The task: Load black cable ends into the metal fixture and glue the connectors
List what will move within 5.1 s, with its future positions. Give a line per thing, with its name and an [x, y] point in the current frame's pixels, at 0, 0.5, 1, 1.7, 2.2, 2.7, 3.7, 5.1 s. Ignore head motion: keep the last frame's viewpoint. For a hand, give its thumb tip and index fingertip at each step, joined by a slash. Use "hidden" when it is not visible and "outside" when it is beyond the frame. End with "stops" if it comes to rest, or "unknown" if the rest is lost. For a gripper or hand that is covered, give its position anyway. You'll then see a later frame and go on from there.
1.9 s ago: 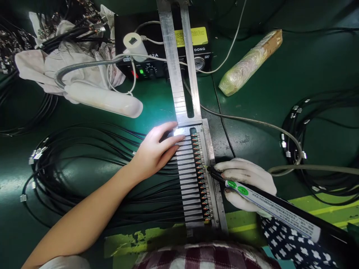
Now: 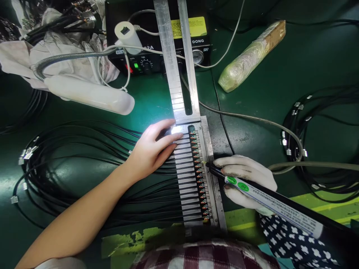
black glue dispenser pen with white label and green stickers: [275, 206] [293, 233] [276, 221] [279, 222] [278, 221] [276, 218] [278, 220] [280, 228]
right hand: [222, 184]/[221, 174] [231, 196]/[230, 187] [223, 193]/[222, 183] [225, 193]/[223, 185] [225, 193]/[224, 185] [223, 192]/[222, 182] [223, 194]/[224, 184] [225, 198]/[223, 191]

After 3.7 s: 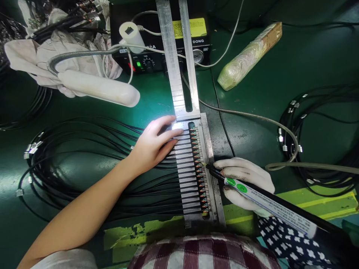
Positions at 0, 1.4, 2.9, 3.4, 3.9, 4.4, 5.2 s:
black glue dispenser pen with white label and green stickers: [271, 207] [274, 214] [273, 213] [293, 232] [274, 222] stops
right hand: [222, 185]/[222, 176] [223, 189]/[222, 182] [223, 190]/[222, 181] [233, 197]/[231, 189] [223, 196]/[222, 186] [225, 198]/[224, 190] [225, 197]/[224, 189]

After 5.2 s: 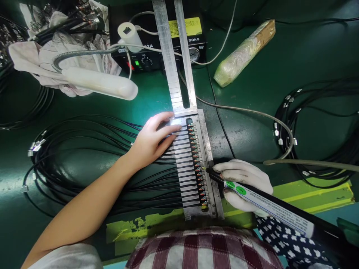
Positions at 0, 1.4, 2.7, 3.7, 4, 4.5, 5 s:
black glue dispenser pen with white label and green stickers: [270, 208] [271, 217] [273, 217] [270, 213] [285, 228] [273, 225] [272, 224]
right hand: [222, 188]/[221, 179] [222, 193]/[220, 185] [224, 193]/[222, 186] [223, 191]/[221, 183] [233, 203]/[229, 192] [224, 199]/[223, 190] [223, 198]/[222, 190]

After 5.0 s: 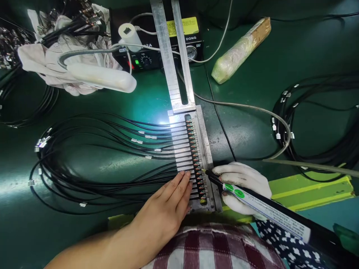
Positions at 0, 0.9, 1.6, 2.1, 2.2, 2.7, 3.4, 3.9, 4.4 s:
black glue dispenser pen with white label and green stickers: [268, 211] [270, 214] [270, 211] [269, 209] [269, 210] [270, 229] [270, 224] [272, 227] [272, 226]
right hand: [221, 190]/[219, 182] [222, 190]/[220, 184] [222, 188]/[220, 183] [221, 187]/[220, 180] [221, 188]/[221, 180] [222, 201]/[220, 192] [222, 196]/[220, 190] stops

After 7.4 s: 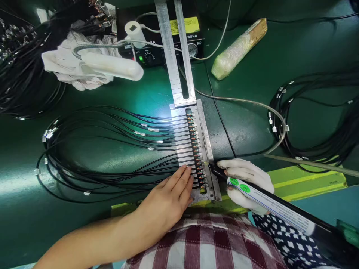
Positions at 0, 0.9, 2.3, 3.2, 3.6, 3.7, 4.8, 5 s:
black glue dispenser pen with white label and green stickers: [272, 205] [266, 213] [267, 212] [268, 214] [267, 215] [268, 215] [269, 221] [269, 221]
right hand: [226, 183]/[225, 175] [221, 189]/[220, 183] [222, 190]/[220, 181] [222, 191]/[221, 184] [222, 191]/[220, 184] [224, 192]/[222, 186] [222, 196]/[222, 188] [222, 195]/[221, 187]

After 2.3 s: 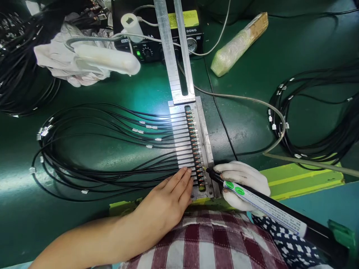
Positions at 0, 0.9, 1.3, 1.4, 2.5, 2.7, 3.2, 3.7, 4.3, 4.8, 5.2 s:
black glue dispenser pen with white label and green stickers: [267, 209] [268, 211] [267, 212] [268, 212] [269, 218] [268, 218] [270, 219] [269, 214] [269, 211] [269, 210] [279, 207]
left hand: [188, 196]/[193, 182] [190, 197]/[194, 181] [191, 197]/[193, 181] [191, 197]/[193, 181] [193, 197]/[193, 180] [192, 197]/[193, 181] [192, 196]/[193, 180] [191, 195]/[195, 181] [193, 194]/[195, 180] [188, 193]/[195, 181] [183, 187]/[192, 178]
right hand: [221, 187]/[219, 178] [221, 188]/[221, 181] [222, 188]/[220, 182] [224, 190]/[222, 183] [222, 193]/[222, 185] [222, 192]/[221, 185] [223, 193]/[222, 186] [223, 192]/[222, 184] [225, 190]/[221, 182] [224, 192]/[221, 181] [233, 189]/[228, 181]

